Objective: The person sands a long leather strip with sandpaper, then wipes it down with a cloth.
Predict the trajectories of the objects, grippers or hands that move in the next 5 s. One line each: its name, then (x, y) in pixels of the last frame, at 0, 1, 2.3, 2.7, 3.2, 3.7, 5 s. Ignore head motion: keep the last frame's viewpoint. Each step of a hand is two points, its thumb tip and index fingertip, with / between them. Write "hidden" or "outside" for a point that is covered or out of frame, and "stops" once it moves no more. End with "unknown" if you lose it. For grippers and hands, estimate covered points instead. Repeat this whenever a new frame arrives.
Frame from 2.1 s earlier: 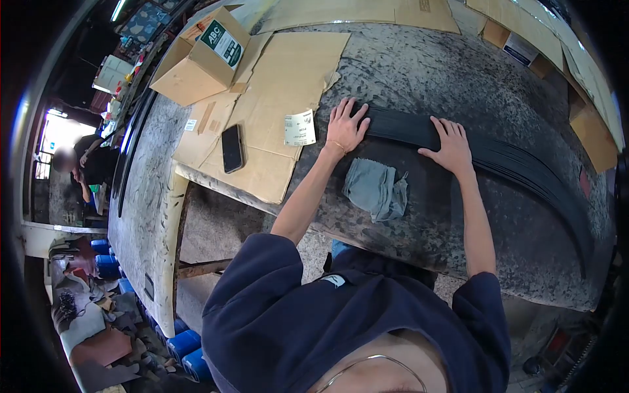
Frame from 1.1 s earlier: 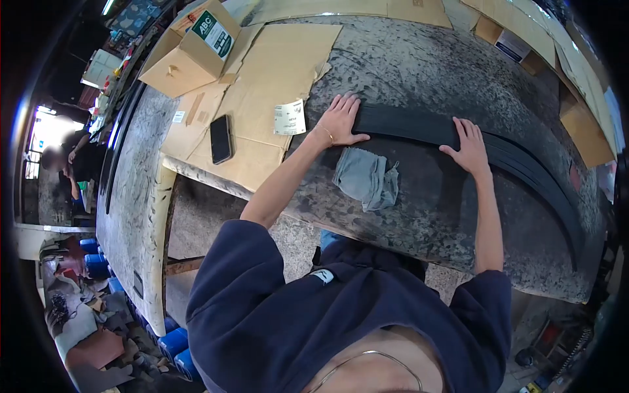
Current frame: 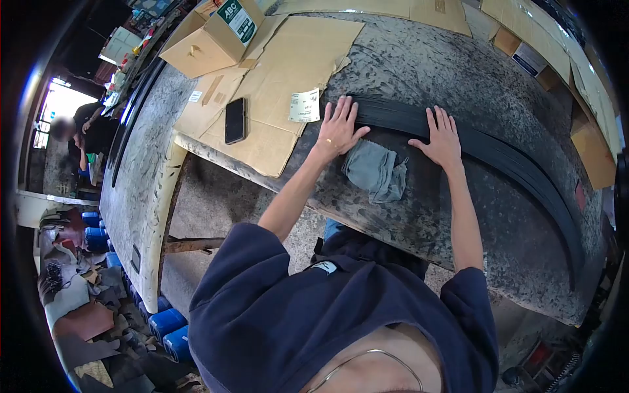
bundle of long black leather strips: (477, 143) (472, 144) (470, 142) (471, 143) (464, 137) (459, 130) (459, 124)
red sandpaper with white backing: (305, 106) (304, 104) (351, 112) (374, 118) (374, 120) (384, 119) (370, 104)
left hand: (370, 131)/(358, 103) (339, 119)/(325, 97) (362, 133)/(367, 115) (375, 137)/(378, 120) (394, 132)/(387, 111) (388, 132)/(384, 113) (373, 120)/(371, 100)
right hand: (410, 141)/(431, 108) (410, 139)/(430, 108) (413, 138)/(430, 108) (411, 138)/(429, 108) (404, 139)/(414, 103) (404, 135)/(412, 100) (391, 131)/(398, 94)

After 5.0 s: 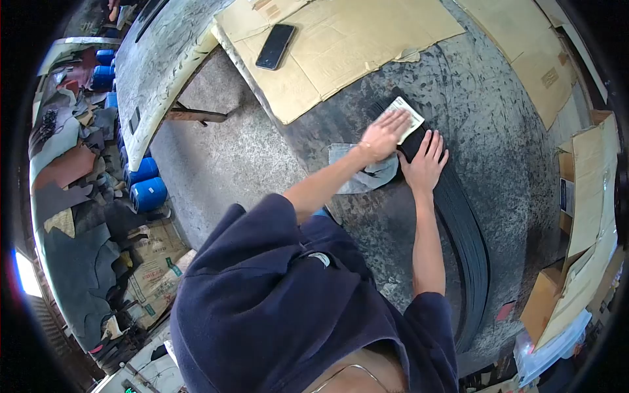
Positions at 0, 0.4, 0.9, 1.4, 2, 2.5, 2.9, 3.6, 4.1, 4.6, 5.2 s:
bundle of long black leather strips: (452, 198) (453, 196) (454, 196) (456, 201) (455, 200) (446, 187) (448, 197) (459, 205) (459, 207) (459, 211) (462, 213)
red sandpaper with white backing: (401, 119) (394, 113) (403, 130) (397, 110) (432, 139) (474, 183) (470, 165) (380, 96) (413, 137) (397, 108) (395, 103)
left hand: (393, 134)/(405, 117) (393, 136)/(402, 120) (387, 132)/(400, 118) (391, 127)/(399, 113) (419, 143)/(429, 134) (398, 93)/(398, 89) (416, 126)/(420, 112) (382, 112)/(397, 87) (410, 148)/(424, 132) (395, 134)/(409, 119) (395, 124)/(408, 109)
right hand: (400, 153)/(430, 131) (400, 152)/(431, 132) (401, 152)/(432, 132) (401, 153)/(431, 131) (417, 148)/(445, 129) (469, 184)/(475, 184) (466, 167)/(475, 162) (403, 160)/(439, 138) (406, 161)/(432, 140) (403, 159)/(434, 138) (400, 158)/(434, 138)

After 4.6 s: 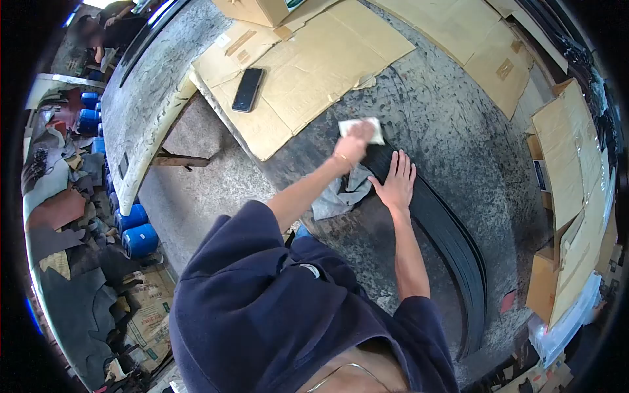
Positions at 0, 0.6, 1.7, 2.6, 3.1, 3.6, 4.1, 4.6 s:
bundle of long black leather strips: (432, 213) (435, 215) (439, 221) (439, 222) (441, 224) (442, 225) (439, 221) (437, 219)
red sandpaper with white backing: (361, 132) (358, 128) (361, 129) (365, 133) (370, 140) (355, 123) (342, 128) (341, 133)
left hand: (362, 155)/(373, 140) (360, 147)/(371, 131) (363, 146)/(374, 134) (364, 151)/(376, 136) (360, 146)/(373, 132) (355, 143)/(368, 129) (337, 136)/(345, 123) (347, 153)/(356, 138)

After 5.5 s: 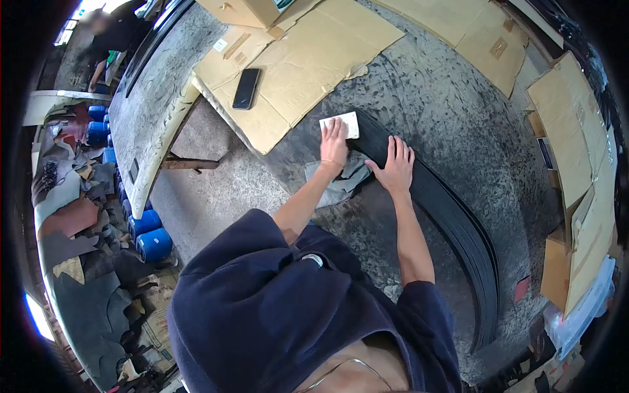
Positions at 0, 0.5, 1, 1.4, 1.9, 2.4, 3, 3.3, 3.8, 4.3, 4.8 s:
bundle of long black leather strips: (437, 198) (435, 196) (409, 176) (420, 176) (407, 184) (412, 187) stops
red sandpaper with white backing: (340, 127) (349, 131) (405, 115) (347, 130) (354, 137) (343, 129) (353, 140) (350, 126) (358, 139) (344, 121) (341, 121)
left hand: (344, 143)/(347, 126) (347, 147)/(354, 131) (381, 170)/(379, 151) (406, 169)/(407, 146) (403, 166)/(405, 148) (406, 169)/(403, 149) (410, 171)/(406, 147) (410, 172)/(407, 148) (409, 171)/(406, 147) (408, 171)/(405, 153) (407, 172)/(405, 157)
right hand: (368, 161)/(393, 138) (369, 160)/(391, 136) (401, 126)/(398, 112) (357, 139)/(341, 127) (362, 144)/(345, 133) (356, 139)/(339, 128) (362, 146)/(347, 136) (356, 136)/(344, 129) (358, 142)/(346, 136) (348, 129)/(339, 123) (349, 132)/(339, 128)

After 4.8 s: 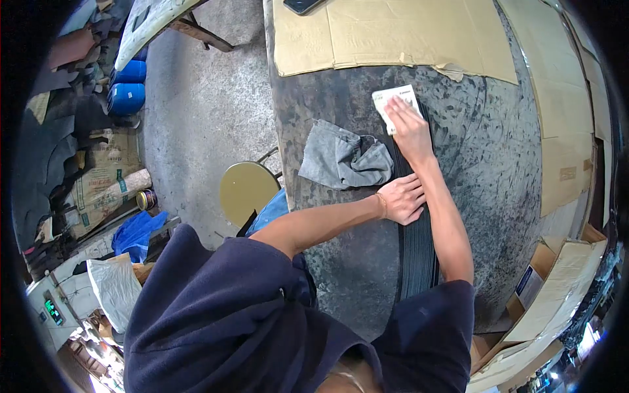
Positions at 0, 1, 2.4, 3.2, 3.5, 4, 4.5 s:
bundle of long black leather strips: (415, 230) (420, 233) (411, 233) (419, 224) (414, 236) (430, 224) (427, 224)
red sandpaper with white backing: (397, 107) (402, 140) (398, 117) (399, 112) (403, 143) (398, 116) (397, 111)
left hand: (418, 211)/(428, 195) (420, 223)/(432, 201) (427, 225)/(438, 192) (427, 223)/(439, 191) (427, 225)/(440, 193) (425, 220)/(440, 194) (424, 220)/(440, 192)
right hand: (396, 125)/(389, 112) (395, 163)/(392, 135) (384, 135)/(386, 114) (387, 125)/(390, 104) (387, 150)/(391, 131) (386, 126)/(390, 106) (382, 117)/(387, 101)

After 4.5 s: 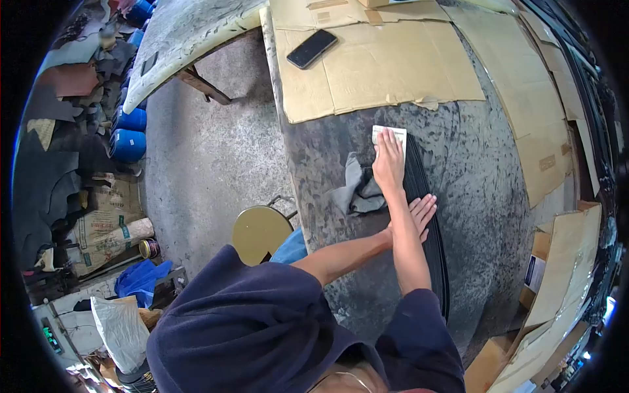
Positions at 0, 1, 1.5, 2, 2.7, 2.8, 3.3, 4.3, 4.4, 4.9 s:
bundle of long black leather strips: (429, 234) (425, 242) (430, 255) (430, 265) (434, 253) (437, 247) (437, 247) (439, 241) (437, 242) (437, 264)
red sandpaper with white backing: (389, 142) (465, 249) (467, 249) (469, 250) (409, 208) (416, 253) (400, 173) (432, 207) (436, 259) (395, 258)
left hand: (425, 231)/(435, 204) (398, 217)/(413, 196) (385, 201)/(406, 183) (380, 190)/(402, 177) (400, 153)/(419, 148) (402, 149)/(420, 146) (401, 146)/(419, 143) (401, 150)/(416, 146) (402, 151)/(416, 146) (394, 204)/(426, 195)
right hand: (378, 150)/(380, 136) (468, 254)/(469, 250) (468, 252)/(469, 249) (471, 255)/(470, 251) (394, 210)/(407, 204) (399, 221)/(411, 221) (392, 195)/(403, 190) (418, 213)/(427, 212) (424, 255)/(429, 257) (390, 241)/(398, 258)

